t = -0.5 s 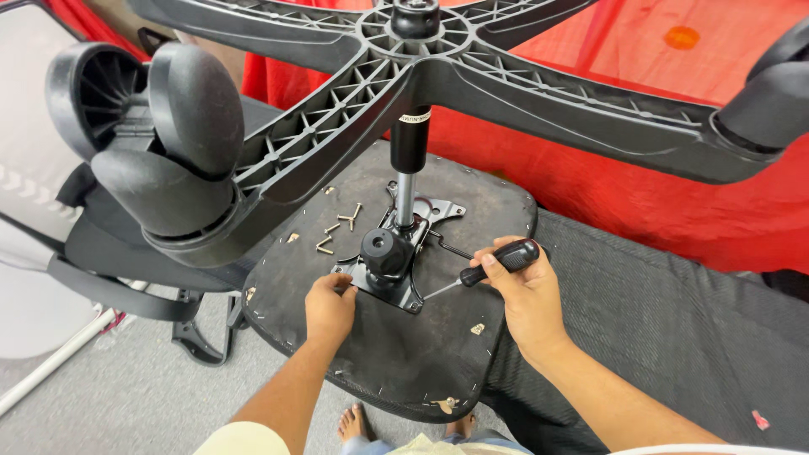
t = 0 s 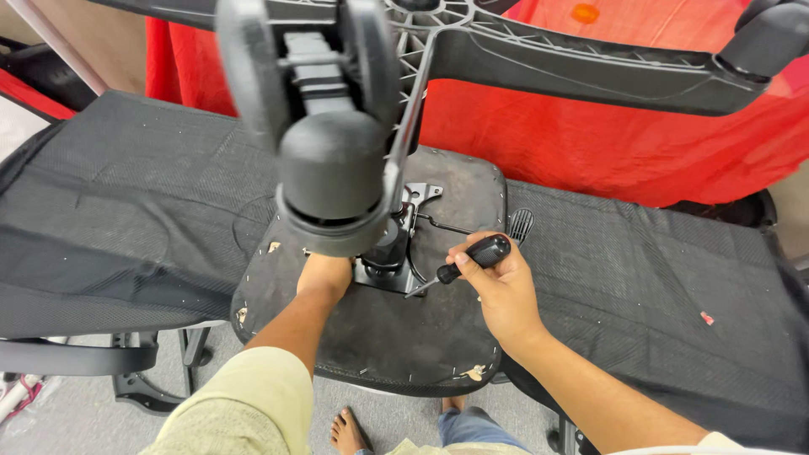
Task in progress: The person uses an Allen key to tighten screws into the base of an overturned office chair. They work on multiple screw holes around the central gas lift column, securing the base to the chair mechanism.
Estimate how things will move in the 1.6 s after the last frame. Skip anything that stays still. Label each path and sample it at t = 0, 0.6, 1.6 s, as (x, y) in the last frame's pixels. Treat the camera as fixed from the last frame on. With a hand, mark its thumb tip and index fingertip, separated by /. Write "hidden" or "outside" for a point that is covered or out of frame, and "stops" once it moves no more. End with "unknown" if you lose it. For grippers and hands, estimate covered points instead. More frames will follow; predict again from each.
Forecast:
black-handled screwdriver: (465, 262) (433, 259) (412, 227)
left hand: (350, 256)/(353, 251) (355, 256)/(348, 256) (383, 257)/(385, 250)
right hand: (463, 256)/(469, 240) (431, 250)/(441, 236) (401, 229)/(416, 205)

